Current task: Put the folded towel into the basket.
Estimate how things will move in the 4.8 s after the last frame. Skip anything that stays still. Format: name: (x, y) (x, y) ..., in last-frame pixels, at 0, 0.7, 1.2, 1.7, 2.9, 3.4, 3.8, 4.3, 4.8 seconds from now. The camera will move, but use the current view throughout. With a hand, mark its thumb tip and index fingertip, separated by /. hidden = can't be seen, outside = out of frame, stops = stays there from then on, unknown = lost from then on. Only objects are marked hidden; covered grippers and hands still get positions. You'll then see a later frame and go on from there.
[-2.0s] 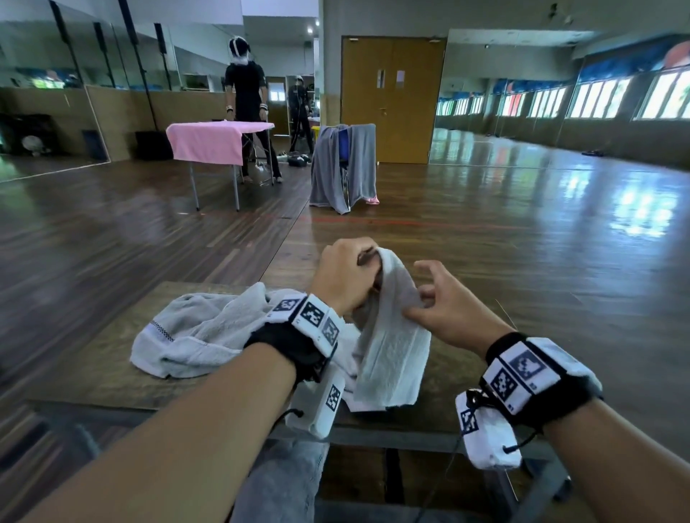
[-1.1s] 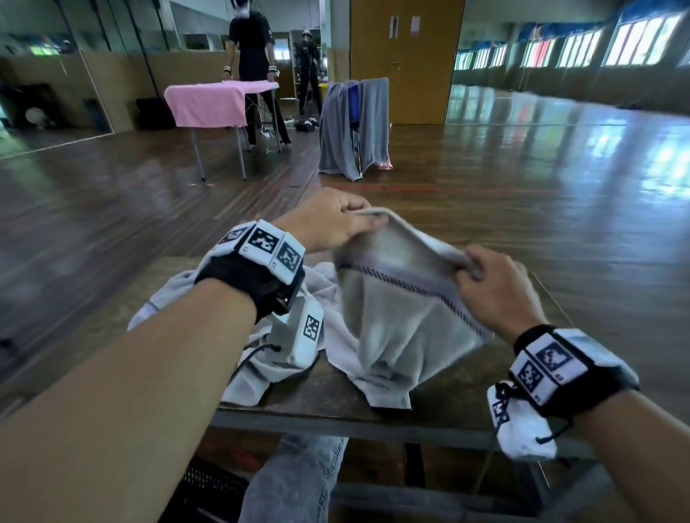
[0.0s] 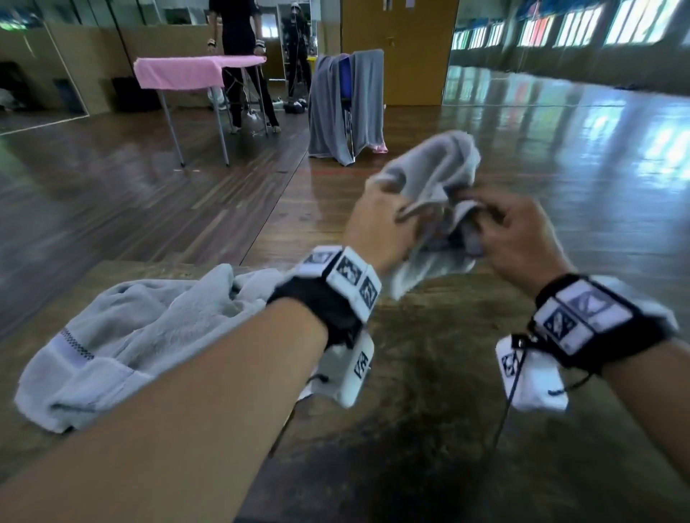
light grey towel with checkered stripe: (431, 205) (434, 248) (427, 288) (429, 307) (479, 360) (520, 475) (501, 434) (463, 384) (462, 398)
left hand: (428, 208)/(420, 226) (383, 232)/(381, 253) (371, 305)/(368, 317) (362, 336)/(363, 335) (351, 324)/(324, 350) (387, 441)/(339, 454) (375, 311)/(347, 341) (377, 267)/(362, 273) (390, 293)/(382, 292)
right hand: (472, 214)/(448, 207) (494, 234)/(480, 241) (519, 311)/(493, 313) (526, 356)/(499, 337) (634, 356)/(644, 377) outside/(687, 497) (622, 330)/(646, 365) (528, 291)/(554, 306) (524, 318)/(534, 312)

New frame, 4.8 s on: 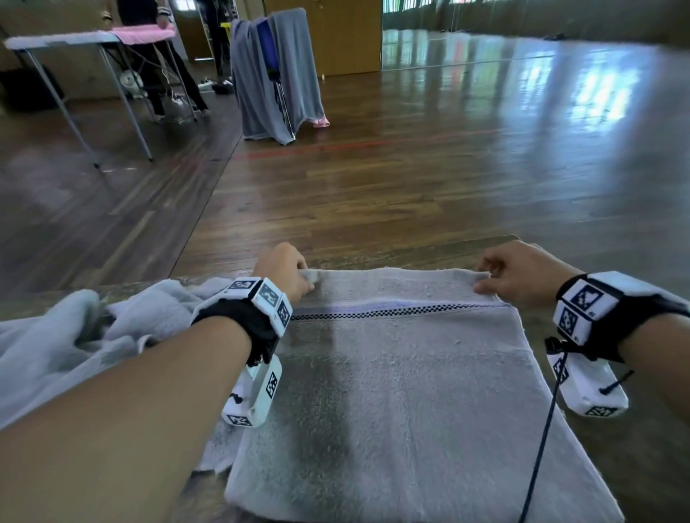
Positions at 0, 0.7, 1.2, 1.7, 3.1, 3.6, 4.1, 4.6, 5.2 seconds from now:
light grey towel with checkered stripe: (412, 399) (406, 386) (407, 394) (412, 404) (439, 511) (419, 427) (414, 439) (415, 488) (437, 332)
left hand: (316, 287)/(307, 287) (297, 279)/(296, 278) (253, 283)/(266, 279) (199, 272)/(227, 269) (225, 476)/(226, 476) (286, 355)/(285, 356) (283, 372)/(282, 379) (254, 410)/(263, 398) (232, 368)/(216, 367)
right hand: (472, 291)/(481, 283) (471, 258)/(477, 270) (525, 278)/(519, 271) (597, 255)/(576, 253) (676, 514)/(655, 495) (548, 363)/(540, 363) (533, 381)/(535, 380) (561, 428)/(555, 424) (665, 352)/(656, 332)

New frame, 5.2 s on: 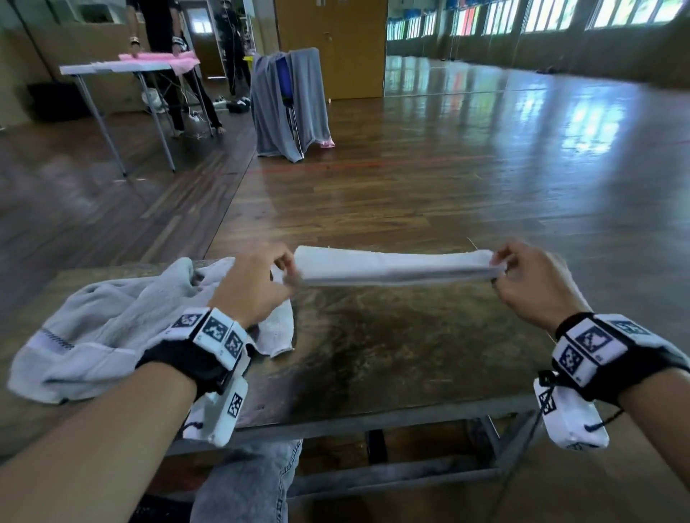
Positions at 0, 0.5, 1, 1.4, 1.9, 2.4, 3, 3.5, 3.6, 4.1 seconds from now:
light grey towel with checkered stripe: (394, 266) (387, 315) (386, 314) (384, 314) (385, 330) (386, 332) (388, 332) (385, 336) (381, 336) (394, 329)
left hand: (298, 280)/(293, 277) (322, 331)/(302, 338) (306, 320)/(294, 330) (366, 317)/(363, 311) (372, 324)/(370, 303) (368, 341)/(347, 302) (347, 326)/(307, 303) (324, 333)/(308, 337) (323, 334)/(305, 331) (417, 289)/(406, 268)
right hand: (500, 280)/(493, 269) (459, 340)/(458, 335) (457, 326)/(467, 332) (393, 316)/(387, 299) (375, 332)/(374, 303) (400, 347)/(413, 304) (405, 350)/(432, 308) (370, 349)/(384, 314) (369, 350)/(383, 315) (429, 260)/(383, 281)

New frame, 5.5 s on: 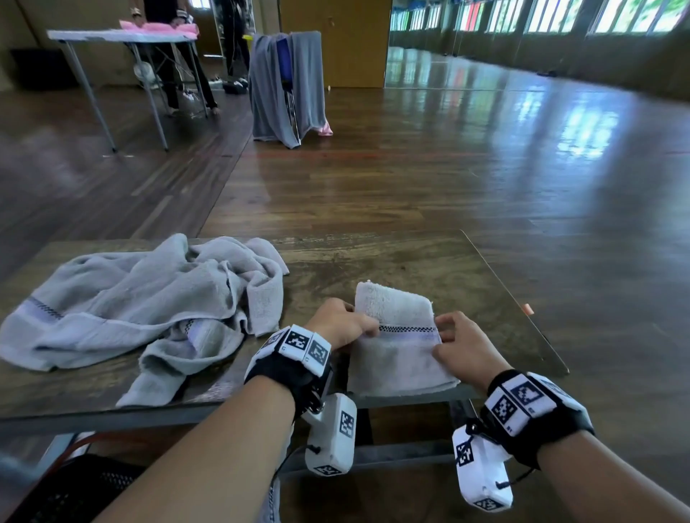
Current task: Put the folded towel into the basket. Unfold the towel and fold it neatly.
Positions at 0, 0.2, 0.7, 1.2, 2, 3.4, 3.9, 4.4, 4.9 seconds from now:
light grey towel with checkered stripe: (397, 343) (382, 341) (278, 351) (83, 397) outside outside stops
light grey towel with checkered stripe: (178, 291) (178, 291) (178, 291) (178, 291) (178, 291) (178, 291) (178, 291) (184, 285) (242, 285)
left hand: (380, 332)/(368, 328) (373, 336)/(372, 333) (230, 374)/(242, 347) outside outside outside (68, 354)/(69, 372) (156, 333)/(160, 333) (270, 182)/(257, 192)
right hand: (435, 350)/(436, 327) (395, 329)/(415, 314) (266, 334)/(298, 315) (83, 378)/(95, 344) outside/(23, 500) (2, 504)/(13, 509) (92, 356)/(91, 360) (218, 321)/(217, 324) (231, 257)/(259, 203)

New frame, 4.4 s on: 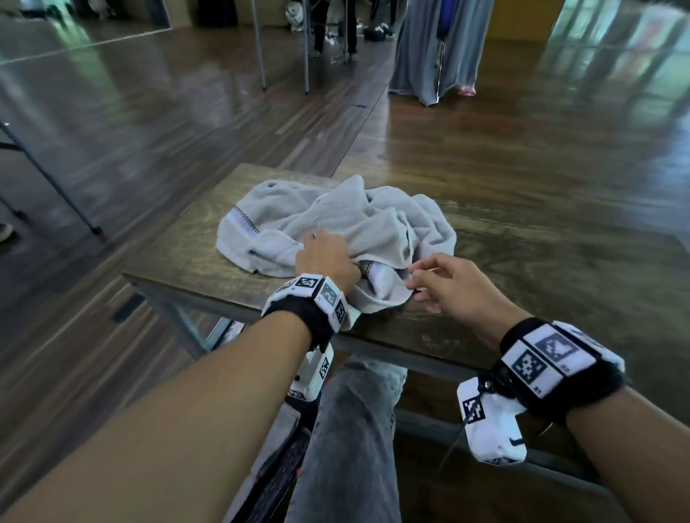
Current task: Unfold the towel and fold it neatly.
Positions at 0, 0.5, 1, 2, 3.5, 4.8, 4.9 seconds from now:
light grey towel with checkered stripe: (361, 226) (453, 239) (678, 202) outside (689, 309) outside outside
left hand: (344, 265)/(343, 266) (571, 130)/(533, 141) (630, 236)/(600, 213) (680, 268)/(648, 297) outside outside outside/(684, 301)
right hand: (412, 270)/(408, 272) (474, 209)/(514, 155) outside outside outside outside outside

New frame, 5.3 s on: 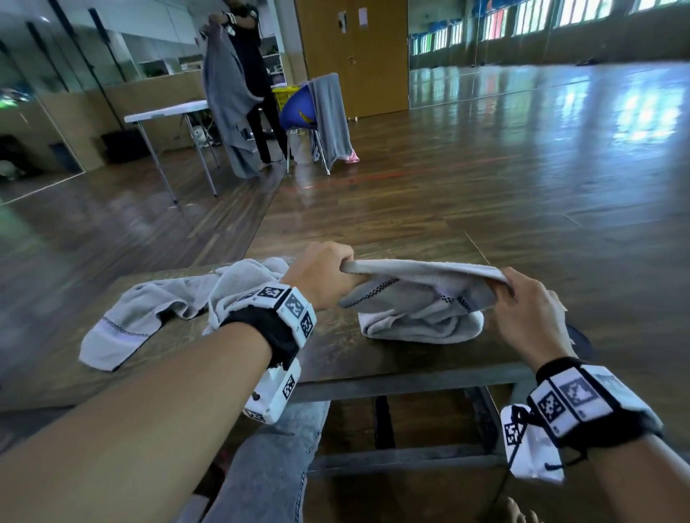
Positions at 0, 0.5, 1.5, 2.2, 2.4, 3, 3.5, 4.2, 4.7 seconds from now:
light grey towel with checkered stripe: (420, 299) (384, 304) (372, 237) (347, 218) (351, 228) (349, 243) (344, 257) (359, 326) (369, 329)
left hand: (366, 272)/(336, 277) (338, 270)/(306, 274) (357, 227)/(356, 226) (303, 207)/(308, 202) (306, 224)/(309, 222) (305, 252)/(303, 256) (278, 268)/(271, 281) (279, 332)/(252, 339) (283, 286)/(289, 305)
right hand: (496, 285)/(491, 297) (447, 288)/(439, 315) (384, 216)/(378, 223) (398, 198)/(383, 193) (396, 220)/(392, 227) (401, 247)/(397, 255) (409, 249)/(433, 264) (429, 319)/(471, 344) (442, 284)/(454, 321)

